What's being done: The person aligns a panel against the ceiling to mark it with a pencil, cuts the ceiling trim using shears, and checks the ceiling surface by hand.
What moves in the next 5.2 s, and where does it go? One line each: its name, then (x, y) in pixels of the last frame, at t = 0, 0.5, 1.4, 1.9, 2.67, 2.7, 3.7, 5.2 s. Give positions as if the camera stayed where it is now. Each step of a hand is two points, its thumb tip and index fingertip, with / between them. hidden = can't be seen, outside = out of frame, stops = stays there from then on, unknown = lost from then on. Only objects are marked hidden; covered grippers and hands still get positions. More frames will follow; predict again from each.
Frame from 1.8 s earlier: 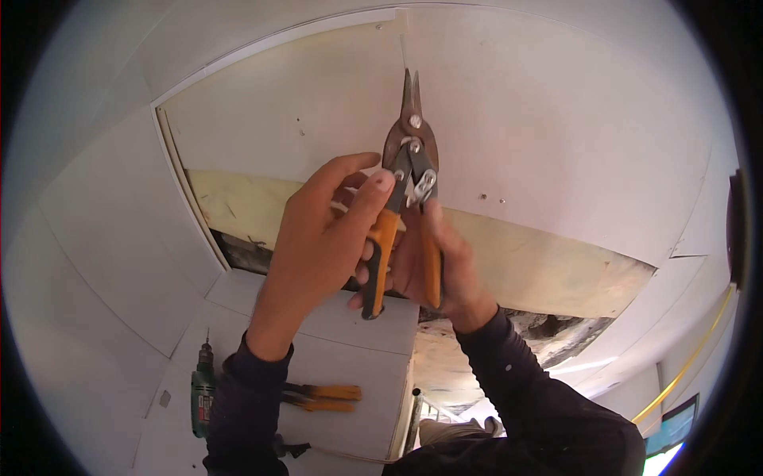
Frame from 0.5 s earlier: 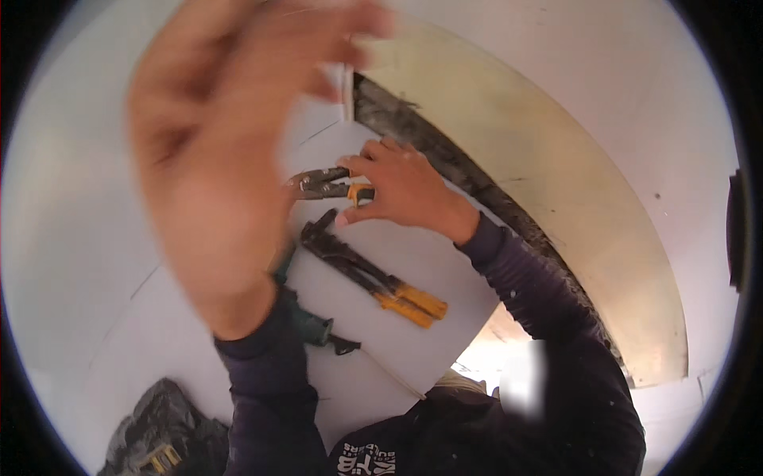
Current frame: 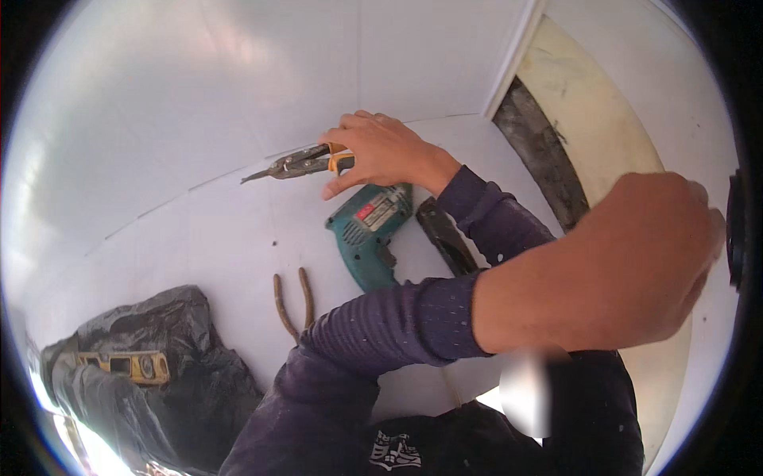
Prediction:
tin snips with orange handles: (312, 161) (245, 213) (240, 223) (242, 217) stops
left hand: (689, 259)/(684, 246) (689, 275)/(691, 255) (691, 284)/(689, 269) (682, 276)/(676, 267) (374, 77)/(338, 81) (347, 89)/(319, 94) (137, 351)/(138, 338) unknown
right hand: (322, 205)/(328, 152) (262, 249)/(255, 193) (264, 254)/(244, 191) (286, 149)/(285, 126) (294, 230)/(293, 226) (293, 232)/(292, 229) (315, 148)/(316, 147) outside

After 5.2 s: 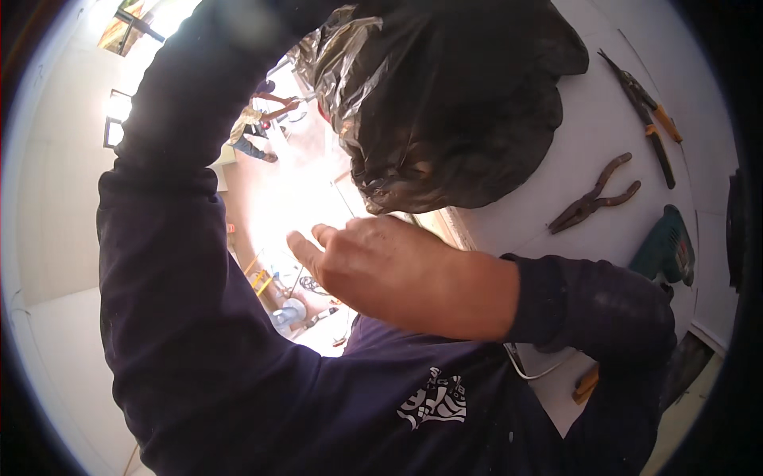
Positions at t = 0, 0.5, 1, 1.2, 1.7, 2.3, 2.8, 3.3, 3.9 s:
black hand riveter with yellow handles: (588, 383) (588, 383) (588, 383) (588, 383) (644, 342) (634, 348) (673, 303) (612, 64) outside
right hand: (351, 281)/(342, 271) (502, 316)/(487, 308) (559, 363)/(562, 356) (604, 361)/(605, 352) (625, 339)/(640, 345) (615, 346)/(624, 354) (639, 324)/(662, 321) (584, 101)/(604, 95) (479, 20)/(498, 13)

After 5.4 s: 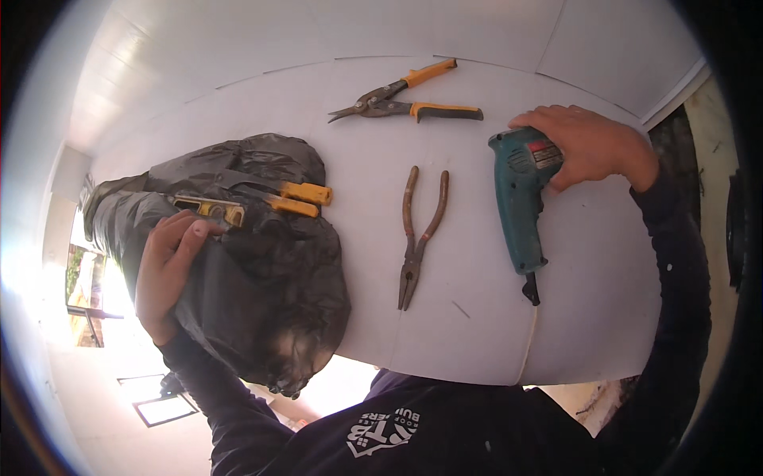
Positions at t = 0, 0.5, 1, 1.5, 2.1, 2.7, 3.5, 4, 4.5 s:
teal electric drill: (522, 170) (510, 179) (327, 202) (318, 227) (317, 222) (320, 204) stops
left hand: (204, 223)/(215, 231) (203, 220)/(214, 230) (201, 217)/(210, 230) (194, 222)/(203, 236) (180, 222)/(190, 231) (171, 215)/(178, 219) (175, 216)/(185, 225) (168, 221)/(179, 233) (150, 233)/(152, 243)
right hand: (559, 190)/(520, 125) (546, 191)/(506, 132) (387, 192)/(334, 156) (364, 218)/(313, 190) (349, 209)/(305, 182) (579, 149)/(588, 121) (580, 238)/(577, 208) (596, 252)/(601, 222) (597, 266)/(604, 236)

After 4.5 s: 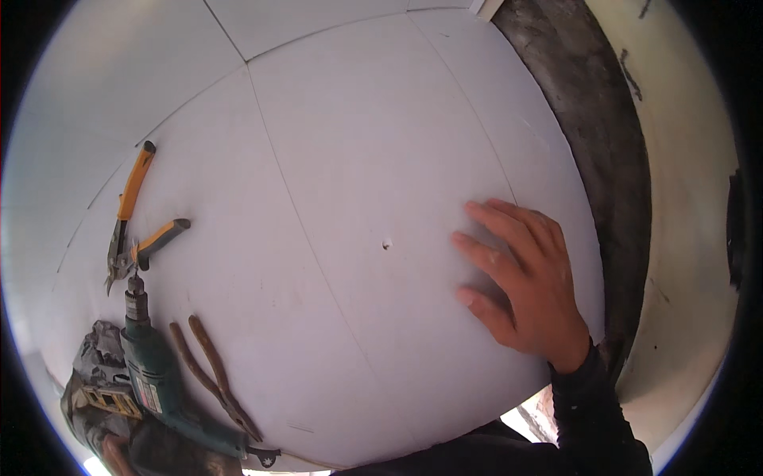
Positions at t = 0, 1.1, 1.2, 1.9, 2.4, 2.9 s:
left hand: (109, 440)/(116, 440) (114, 449)/(119, 450) (116, 450)/(121, 451) (128, 454)/(131, 453) (125, 448)/(127, 445) (119, 436)/(119, 430)
right hand: (466, 290)/(460, 242) (459, 308)/(459, 259) (460, 308)/(461, 260) (465, 309)/(473, 260) (465, 296)/(464, 250) (463, 281)/(462, 238)

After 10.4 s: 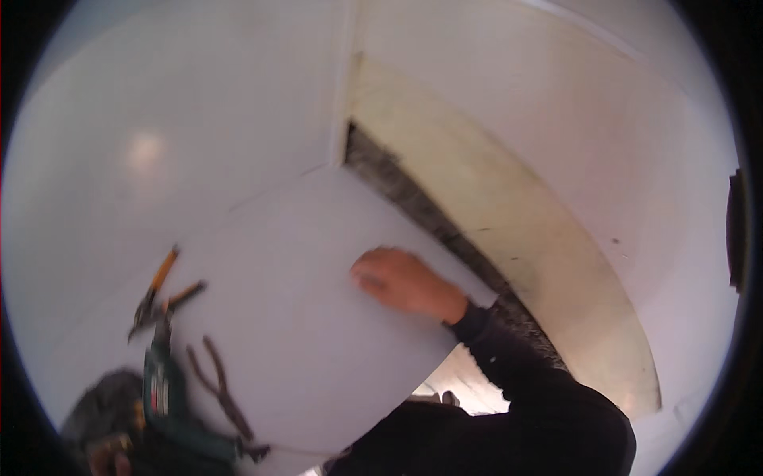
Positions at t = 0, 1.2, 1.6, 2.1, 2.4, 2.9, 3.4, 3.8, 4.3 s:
left hand: (124, 458)/(111, 446) (106, 424)/(111, 427) (119, 423)/(114, 422) (124, 428)/(114, 426) (123, 429)/(115, 429) stops
right hand: (359, 282)/(358, 274) (157, 437)/(137, 412) (162, 417)/(139, 396) (167, 418)/(145, 407) (166, 420)/(148, 412) (169, 414)/(145, 406) stops

